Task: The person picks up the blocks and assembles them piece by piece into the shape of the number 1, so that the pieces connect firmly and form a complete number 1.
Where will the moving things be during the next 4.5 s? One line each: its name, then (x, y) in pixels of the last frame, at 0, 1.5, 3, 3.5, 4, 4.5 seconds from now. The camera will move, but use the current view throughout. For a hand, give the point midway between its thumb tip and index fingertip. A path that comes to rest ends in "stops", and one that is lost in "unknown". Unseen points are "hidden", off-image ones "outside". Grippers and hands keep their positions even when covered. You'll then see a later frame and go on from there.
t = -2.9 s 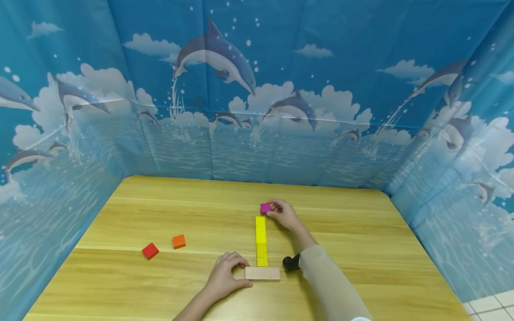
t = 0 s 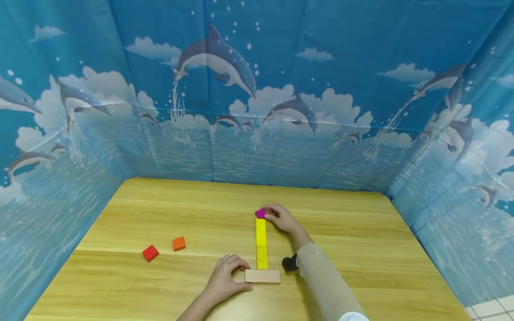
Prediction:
left hand: (260, 279) (183, 244) (156, 254) (157, 256) (157, 254) (155, 249)

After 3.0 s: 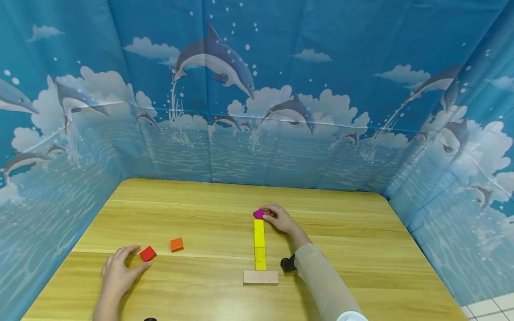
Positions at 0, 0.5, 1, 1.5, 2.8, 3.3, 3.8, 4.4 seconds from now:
red square block: (148, 254) (148, 254) (147, 252) (146, 248) (187, 228) (210, 223) (227, 219) (239, 216)
left hand: (154, 255) (155, 257) (154, 255) (153, 250) (194, 229) (217, 225) (234, 220) (247, 218)

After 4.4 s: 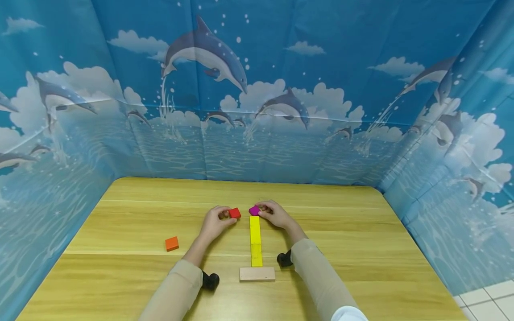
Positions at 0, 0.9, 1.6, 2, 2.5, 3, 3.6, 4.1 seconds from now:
red square block: (234, 213) (243, 213) stops

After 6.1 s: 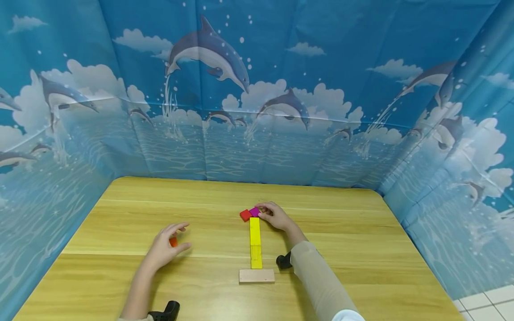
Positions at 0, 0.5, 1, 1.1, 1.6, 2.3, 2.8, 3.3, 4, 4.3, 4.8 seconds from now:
orange square block: (173, 243) (173, 243) (173, 243) (173, 243) (171, 243) (170, 243) (171, 240) (177, 235) (198, 227) (210, 224) (226, 219)
left hand: (198, 234) (184, 240) (181, 243) (180, 243) (179, 243) (178, 244) (178, 242) (183, 237) (205, 228) (216, 225) (233, 221)

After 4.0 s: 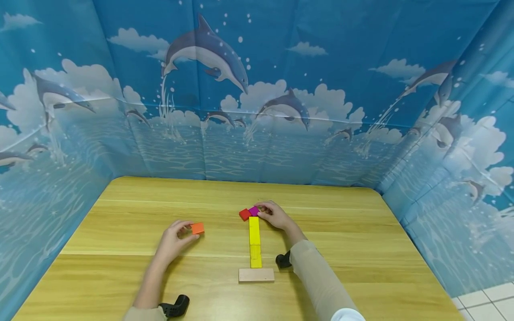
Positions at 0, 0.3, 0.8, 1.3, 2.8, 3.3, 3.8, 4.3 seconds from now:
orange square block: (198, 229) (210, 227) (225, 221) (233, 221) (238, 220) (239, 220) (239, 221) hidden
left hand: (205, 230) (216, 227) (232, 222) (240, 222) (246, 223) stops

